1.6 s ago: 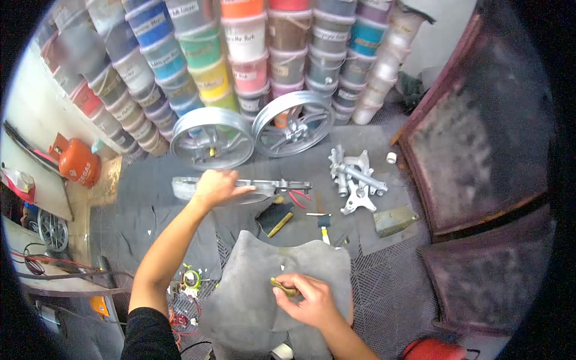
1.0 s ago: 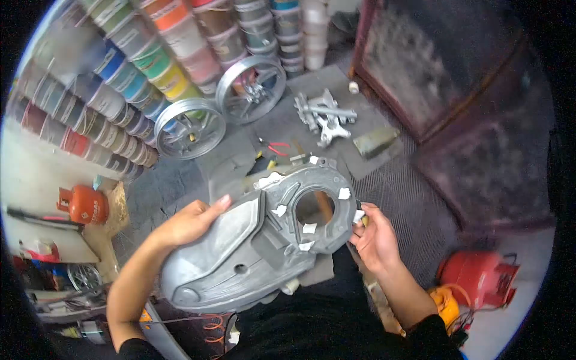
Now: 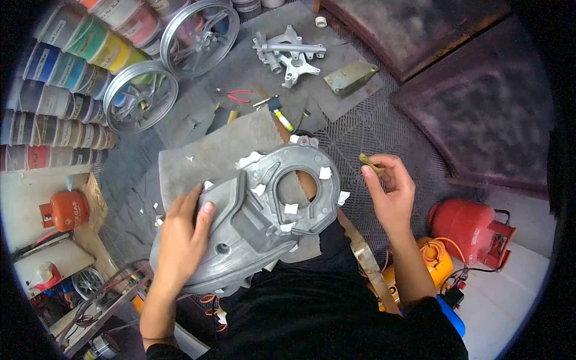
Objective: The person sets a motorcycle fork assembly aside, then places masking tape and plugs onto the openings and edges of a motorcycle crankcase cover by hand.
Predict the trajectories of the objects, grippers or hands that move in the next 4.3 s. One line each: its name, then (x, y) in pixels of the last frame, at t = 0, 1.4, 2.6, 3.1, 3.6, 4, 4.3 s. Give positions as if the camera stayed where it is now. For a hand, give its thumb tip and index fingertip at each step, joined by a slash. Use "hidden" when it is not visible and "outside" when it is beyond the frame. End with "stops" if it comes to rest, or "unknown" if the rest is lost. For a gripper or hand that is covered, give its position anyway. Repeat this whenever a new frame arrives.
folded yellow and black sandpaper: (370, 164) (336, 160) (329, 163) (326, 167) (324, 169) (336, 149) (344, 175)
left hand: (214, 206)/(202, 192) (236, 210)/(207, 180) stops
right hand: (365, 170)/(370, 162) (350, 166)/(342, 158) (320, 163)/(320, 157) (318, 171)/(319, 164) (315, 171)/(316, 165) (326, 155)/(330, 148) (339, 177)/(347, 170)

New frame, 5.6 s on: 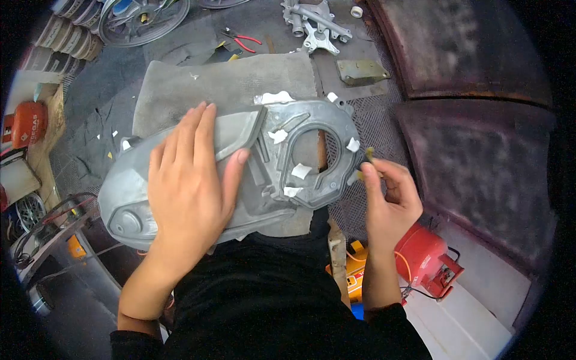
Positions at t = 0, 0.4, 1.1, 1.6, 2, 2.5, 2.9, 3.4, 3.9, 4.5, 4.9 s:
folded yellow and black sandpaper: (367, 162) (328, 211) (355, 189) (359, 150) (366, 151) (366, 149) (358, 144) (348, 154) (343, 161) (356, 149) (368, 156)
left hand: (236, 158)/(210, 110) (320, 230)/(323, 214) (329, 223)/(349, 195) (244, 186)/(256, 158) (239, 177)/(238, 132) (241, 177)/(243, 131) (240, 179)/(245, 135) (241, 179)/(247, 139) (240, 176)/(245, 133) (245, 177)/(250, 136) (340, 160)/(344, 142)
right hand: (364, 168)/(373, 163) (333, 222)/(333, 205) (349, 201)/(353, 179) (359, 160)/(369, 143) (368, 158)/(372, 148) (366, 154)/(369, 145) (355, 155)/(369, 152) (341, 164)/(352, 164) (341, 164)/(352, 165) (354, 158)/(365, 154) (365, 165)/(375, 163)

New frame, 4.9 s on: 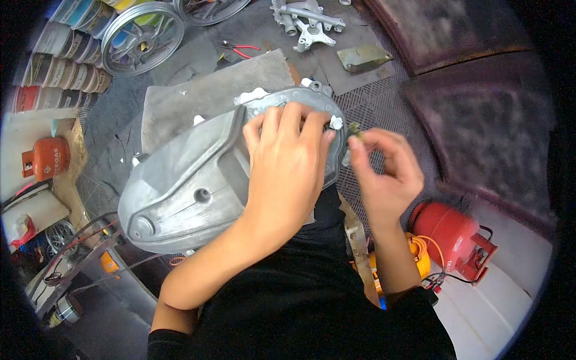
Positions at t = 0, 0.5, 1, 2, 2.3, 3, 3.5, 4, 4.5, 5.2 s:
grey metal crankcase cover: (230, 169) (233, 168) (233, 168) (233, 168) (233, 168) (233, 168) (242, 167) (241, 170) (244, 167) (245, 166)
folded yellow and black sandpaper: (354, 131) (382, 139) (398, 142) (343, 138) (352, 140) (354, 165) (364, 170) (368, 156) (367, 147) (359, 146)
left hand: (324, 140)/(323, 121) (334, 125)/(323, 118) (343, 175)/(347, 167) (310, 95)/(317, 78) (305, 65)/(299, 55) (320, 137)/(324, 123) (252, 168)/(242, 107) (252, 163)/(243, 102) stops
right hand: (353, 141)/(362, 136) (379, 145)/(389, 138) (394, 146)/(404, 139) (342, 147)/(352, 146) (347, 152)/(358, 151) (362, 171)/(369, 165) (365, 173)/(371, 169) (371, 160)/(374, 155) (374, 152)/(374, 145) (370, 145)/(366, 140)

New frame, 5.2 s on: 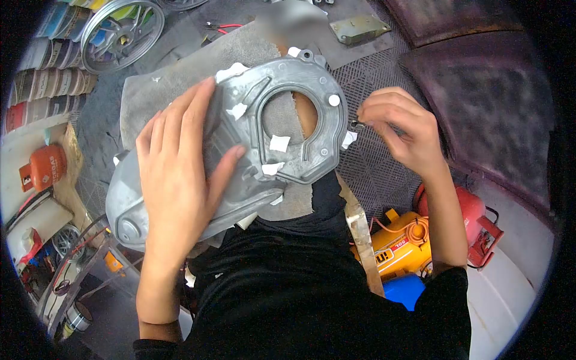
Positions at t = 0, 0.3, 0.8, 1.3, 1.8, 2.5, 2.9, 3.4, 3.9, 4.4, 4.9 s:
grey metal crankcase cover: (225, 155) (225, 155) (226, 156) (229, 154) (226, 158) (190, 177) (184, 182) (222, 177) stops
folded yellow and black sandpaper: (357, 124) (353, 135) (357, 143) (374, 141) (354, 146) (371, 151) (380, 151) (390, 184) (375, 167) (368, 160) (361, 159)
right hand: (370, 123)/(365, 117) (367, 127)/(363, 121) (366, 142)/(366, 136) (371, 146)/(382, 142) (355, 151)/(366, 149) (378, 154)/(387, 136) (389, 147)/(392, 128) (399, 181)/(399, 160) (368, 175)/(386, 153) (368, 169)/(381, 146) (357, 169)/(371, 162)

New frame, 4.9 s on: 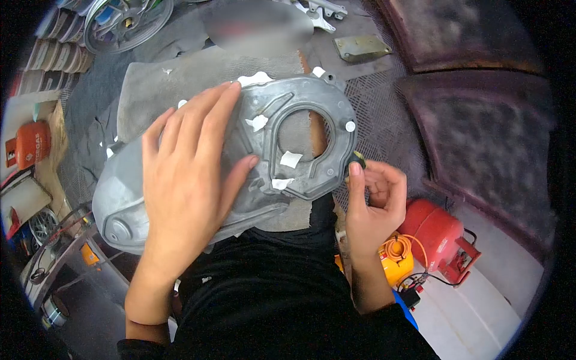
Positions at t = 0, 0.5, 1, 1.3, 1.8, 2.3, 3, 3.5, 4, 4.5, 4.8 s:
folded yellow and black sandpaper: (357, 160) (355, 171) (354, 170) (351, 173) (354, 165) (371, 167) (385, 174) (391, 172) (387, 185) (373, 217) (360, 242)
scrap of white masking tape: (357, 160) (357, 160) (357, 160) (357, 160) (357, 160) (357, 160) (358, 161) (358, 159) (359, 165) (337, 253) (172, 194)
left hand: (242, 160)/(237, 86) (240, 159)/(233, 85) (240, 158)/(236, 86) (243, 158)/(237, 84) (242, 152)/(233, 78) (247, 154)/(238, 81) (243, 160)/(238, 82) (245, 159)/(237, 81) (245, 158)/(239, 81) (323, 286)/(342, 238) (193, 234)/(195, 226)
right hand: (353, 169)/(366, 163) (350, 181)/(359, 178) (352, 180)/(360, 179) (356, 180)/(359, 173) (363, 170)/(363, 165) (374, 169)/(376, 163) (362, 164)/(362, 159) (367, 161)/(370, 157) (361, 176)/(366, 170) (333, 257)/(336, 243) (333, 246)/(340, 217)

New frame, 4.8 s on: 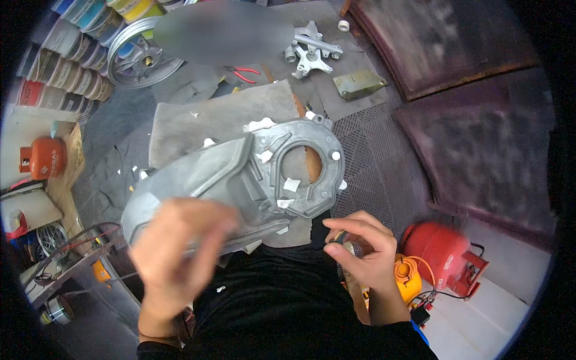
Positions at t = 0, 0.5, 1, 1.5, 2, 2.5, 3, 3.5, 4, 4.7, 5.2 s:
grey metal crankcase cover: (234, 191) (234, 191) (234, 191) (234, 191) (234, 191) (234, 191) (232, 198) (230, 205) stops
folded yellow and black sandpaper: (345, 243) (321, 239) (297, 246) (272, 237) (272, 235) (303, 188) (271, 156) (274, 152) (271, 145) (273, 167) (267, 168)
scrap of white masking tape: (207, 199) (98, 137) hidden hidden hidden hidden hidden hidden hidden hidden hidden
left hand: (221, 225)/(225, 215) (64, 115)/(62, 104) (280, 268)/(276, 246) (263, 245)/(250, 236) (263, 251)/(257, 238) (205, 217)/(178, 181) unknown
right hand: (324, 248)/(327, 224) (314, 247)/(309, 228) (295, 256)/(297, 219) (285, 239)/(284, 228) (276, 231)/(274, 216) (307, 197)/(304, 183) (291, 162)/(275, 151) (293, 154)/(274, 146) (292, 148)/(272, 141) (283, 173)/(283, 164) (269, 175)/(278, 174)

